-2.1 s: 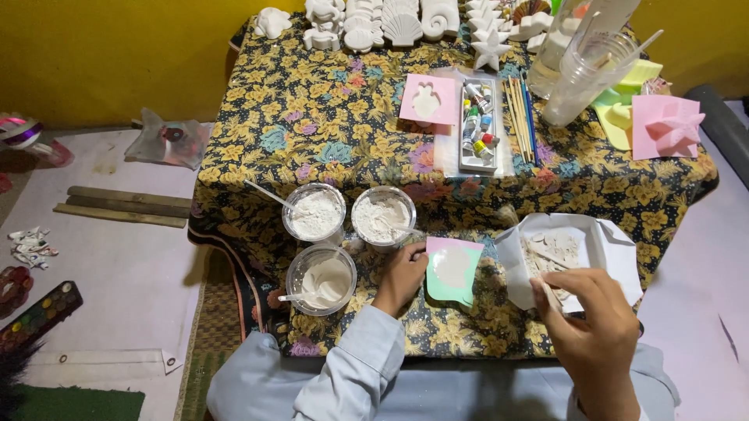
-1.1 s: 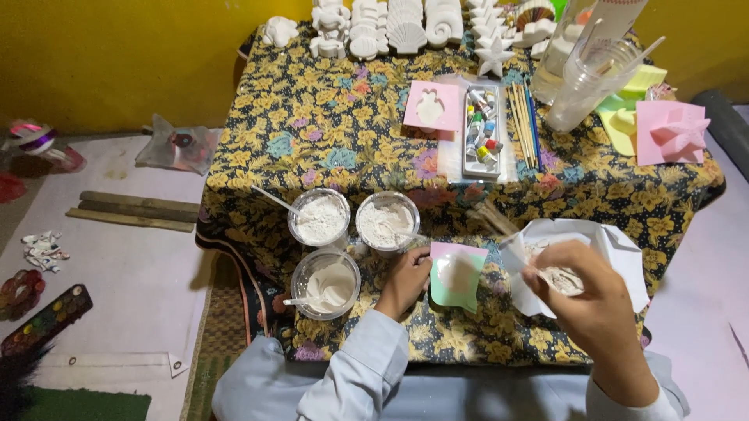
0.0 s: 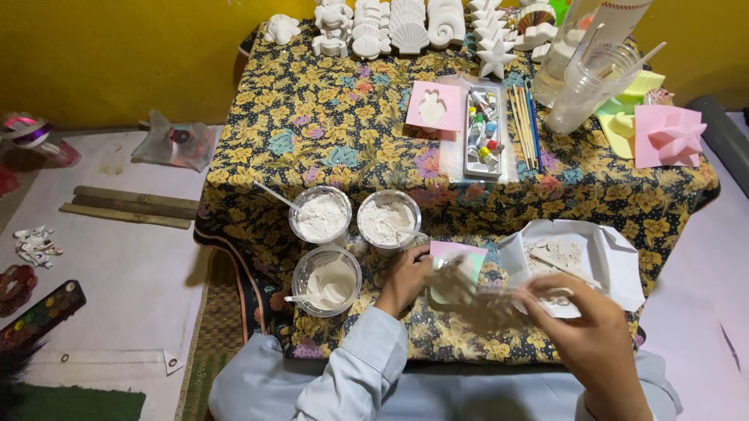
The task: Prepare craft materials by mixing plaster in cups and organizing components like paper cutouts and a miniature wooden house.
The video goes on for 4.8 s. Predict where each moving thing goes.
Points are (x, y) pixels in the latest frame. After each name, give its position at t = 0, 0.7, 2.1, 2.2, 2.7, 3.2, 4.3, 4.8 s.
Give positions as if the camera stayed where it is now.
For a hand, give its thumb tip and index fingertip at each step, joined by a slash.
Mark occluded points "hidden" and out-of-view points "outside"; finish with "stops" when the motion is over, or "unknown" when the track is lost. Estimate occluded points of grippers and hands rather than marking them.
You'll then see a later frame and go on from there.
wooden craft-stick fan: (480, 294) (498, 310) (503, 298) (533, 260) (544, 250) (542, 262) (499, 317) (503, 307)
right hand: (519, 303)/(523, 302) (538, 314)/(547, 311) (537, 308)/(546, 306) (538, 306)/(552, 306) (537, 298)/(547, 303) (539, 301)/(551, 303) (535, 321)/(546, 314) (541, 313)/(552, 314)

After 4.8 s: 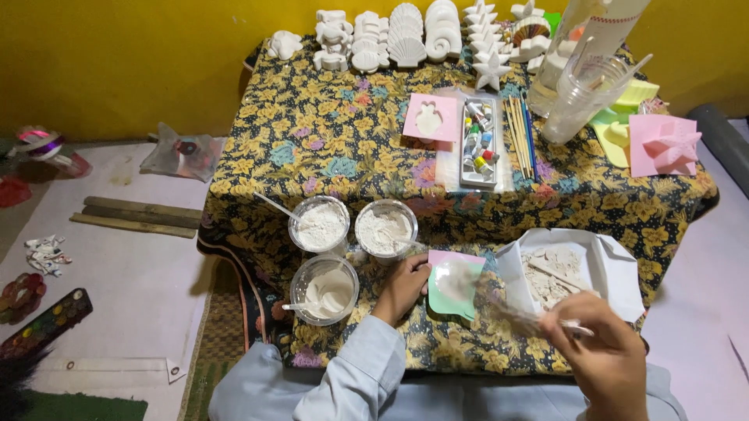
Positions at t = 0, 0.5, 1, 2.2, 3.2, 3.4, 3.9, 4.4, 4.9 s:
wooden craft-stick fan: (506, 309) (513, 301) (517, 304) (518, 269) (508, 272) (484, 320) (485, 326) (476, 360) (481, 355)
right hand: (544, 315)/(554, 316) (542, 321)/(555, 317) (545, 327)/(557, 325) (547, 299)/(557, 290) (540, 307)/(551, 299) (538, 312)/(544, 304) (537, 316)/(546, 312) (542, 331)/(556, 330) (549, 333)/(566, 335)

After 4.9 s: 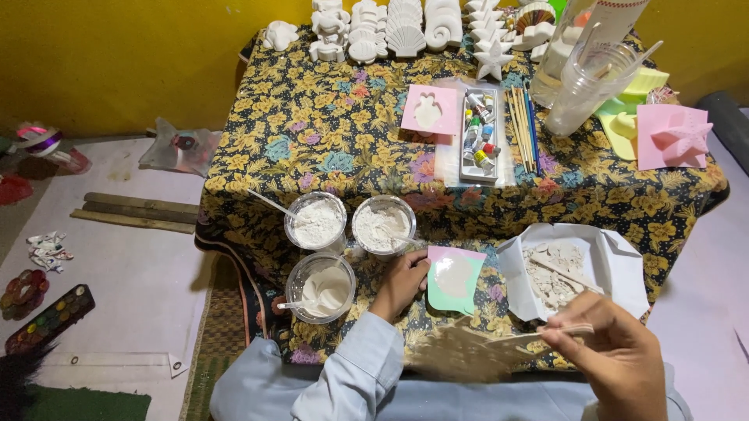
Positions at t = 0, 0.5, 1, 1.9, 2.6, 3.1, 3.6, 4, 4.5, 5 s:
wooden craft-stick fan: (482, 350) (474, 358) (475, 352) (516, 253) (500, 306) (495, 323) (476, 378) (523, 259) (534, 247) (511, 251)
right hand: (552, 328)/(568, 330) (544, 328)/(558, 330) (545, 333)/(556, 328) (538, 319)/(555, 311) (539, 326)/(555, 328) (543, 321)/(557, 325) (533, 342)/(545, 345) (549, 322)/(563, 330) (552, 320)/(566, 326) (548, 325)/(564, 323)

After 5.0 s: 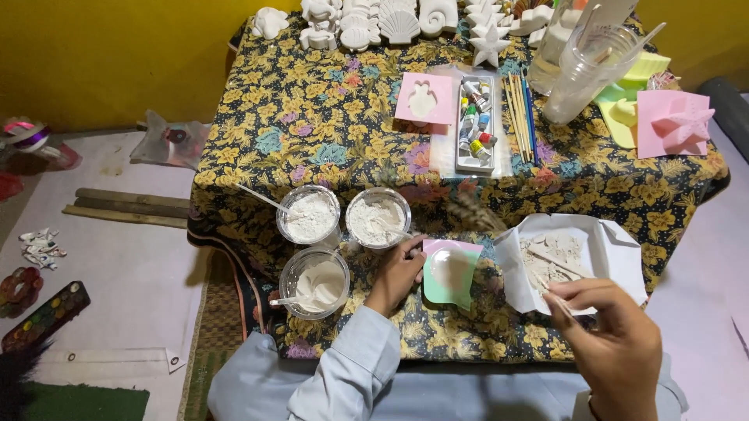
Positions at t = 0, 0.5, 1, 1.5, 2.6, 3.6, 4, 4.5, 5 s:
wooden craft-stick fan: (509, 243) (510, 262) (474, 345) (462, 348) (485, 363) (528, 271) (488, 382) (488, 391) (487, 368)
right hand: (546, 318)/(562, 316) (548, 321)/(570, 317) (528, 353)/(539, 340) (493, 346)/(487, 337) (539, 343)/(549, 344) (555, 325)/(559, 319) (542, 341)/(544, 340) (534, 348)/(536, 344) (540, 351)/(543, 348)

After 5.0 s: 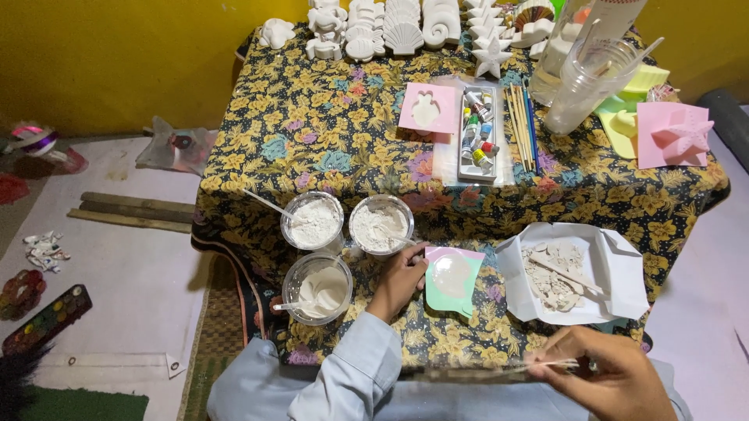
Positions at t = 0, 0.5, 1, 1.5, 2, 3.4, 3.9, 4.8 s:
wooden craft-stick fan: (486, 373) (514, 319) (521, 274) (513, 306) (507, 321) (466, 339) (482, 357) (487, 325)
right hand: (539, 357)/(541, 354) (539, 341)/(543, 338) (548, 332)/(553, 331) (552, 345)/(550, 340) (553, 344)/(555, 334) (488, 348)/(488, 333) (538, 328)/(540, 326) (535, 331)/(543, 332)

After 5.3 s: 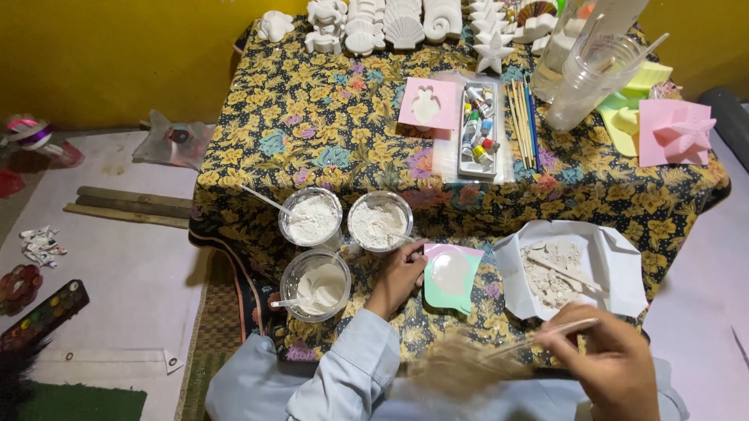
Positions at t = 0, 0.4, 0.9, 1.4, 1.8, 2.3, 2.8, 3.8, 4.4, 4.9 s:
wooden craft-stick fan: (480, 361) (524, 267) (492, 335) (482, 381) (510, 294) (520, 260) (515, 281) (482, 368) (517, 285) (485, 374)
right hand: (541, 332)/(548, 332) (548, 331)/(555, 327) (538, 350)/(537, 342) (536, 355)/(537, 352) (544, 341)/(546, 336) (549, 323)/(556, 312) (549, 321)/(555, 316) (533, 353)/(532, 345) (549, 333)/(555, 325) (548, 346)/(548, 341)

